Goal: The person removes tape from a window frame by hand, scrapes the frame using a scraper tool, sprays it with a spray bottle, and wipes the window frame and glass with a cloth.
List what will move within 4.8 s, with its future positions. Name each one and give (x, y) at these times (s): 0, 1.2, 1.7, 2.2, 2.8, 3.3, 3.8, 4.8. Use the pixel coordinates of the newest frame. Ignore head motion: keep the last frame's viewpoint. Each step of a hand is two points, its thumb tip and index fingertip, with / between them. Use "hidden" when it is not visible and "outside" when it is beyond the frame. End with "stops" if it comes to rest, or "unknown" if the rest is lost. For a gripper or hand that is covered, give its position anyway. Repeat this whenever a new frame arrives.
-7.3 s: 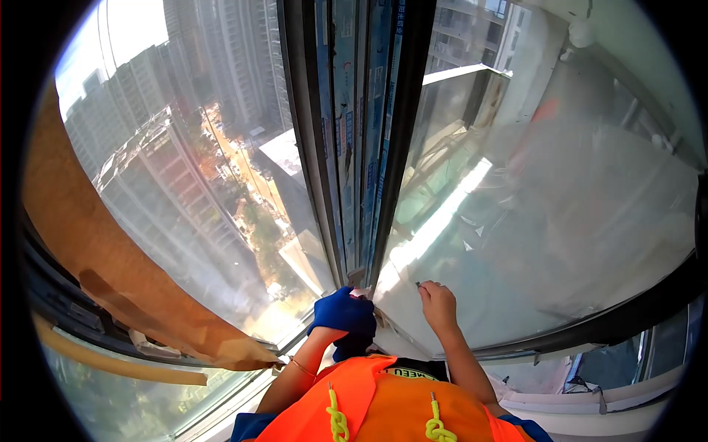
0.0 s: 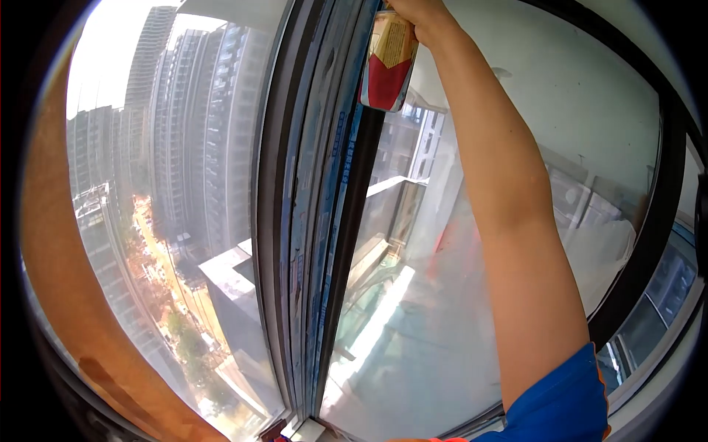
red-handled metal scraper: (277, 434) outside outside outside outside (359, 432) (341, 399) (433, 367)
blue cloth: hidden outside outside outside outside (344, 439) (351, 417) (385, 400)
spray bottle with yellow and white trigger: (388, 57) (389, 419) (403, 421) (413, 422) (410, 429) outside outside outside
left hand: outside outside outside outside outside (359, 435)/(353, 435) (357, 411)/(359, 408) (401, 397)/(401, 375)
right hand: (379, 1)/(386, 6) (393, 422)/(389, 415) (404, 428)/(401, 422) (410, 434)/(411, 410) (405, 441)/(405, 418) outside/(383, 431) outside (419, 389)/(425, 379)

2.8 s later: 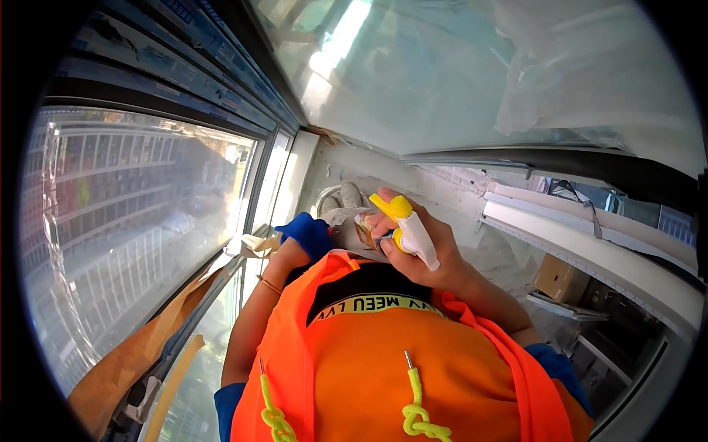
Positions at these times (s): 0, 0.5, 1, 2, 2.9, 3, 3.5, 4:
red-handled metal scraper: (331, 230) (323, 185) (249, 161) (459, 70) (455, 167) (466, 157) (440, 182) hidden
blue cloth: (306, 235) (302, 204) (277, 194) (285, 214) (211, 177) (224, 169) (210, 167) (620, 316)
spray bottle with yellow and white trigger: (393, 230) (362, 262) (382, 235) (356, 217) stops
left hand: (330, 244)/(328, 235) (323, 191)/(314, 193) (285, 179)/(290, 167) (329, 218)/(340, 98) (221, 187)/(228, 79) (225, 198)/(232, 111) (222, 199)/(252, 102) outside
right hand: (386, 243)/(382, 194) (357, 272)/(336, 232) (401, 241)/(382, 216) (410, 144)/(433, 110) (464, 196)/(475, 184) (466, 193)/(477, 180) (450, 253)/(454, 194) (508, 320)/(571, 244)

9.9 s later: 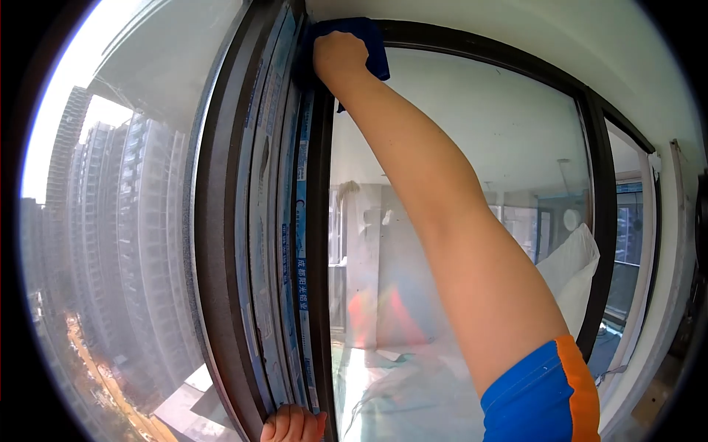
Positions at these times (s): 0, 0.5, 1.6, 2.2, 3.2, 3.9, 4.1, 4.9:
red-handled metal scraper: (322, 423) (325, 425) (327, 425) (326, 429) hidden (599, 361) (557, 399) (565, 402)
blue cloth: (356, 44) (443, 61) (517, 79) (487, 75) (538, 373) (440, 428) (512, 413) (565, 396)
left hand: (318, 417)/(308, 419) (323, 418)/(312, 421) (328, 415)/(310, 417) (333, 416)/(308, 428) outside/(444, 434) (469, 431)/(444, 410) (532, 439)/(517, 404) (587, 401)/(582, 364)
right hand: (332, 54)/(330, 53) (397, 65)/(394, 65) (530, 93)/(530, 92) (499, 82)/(500, 79) (578, 366)/(582, 355) (620, 369)/(593, 385) (594, 399)/(567, 409) (586, 415)/(565, 419)

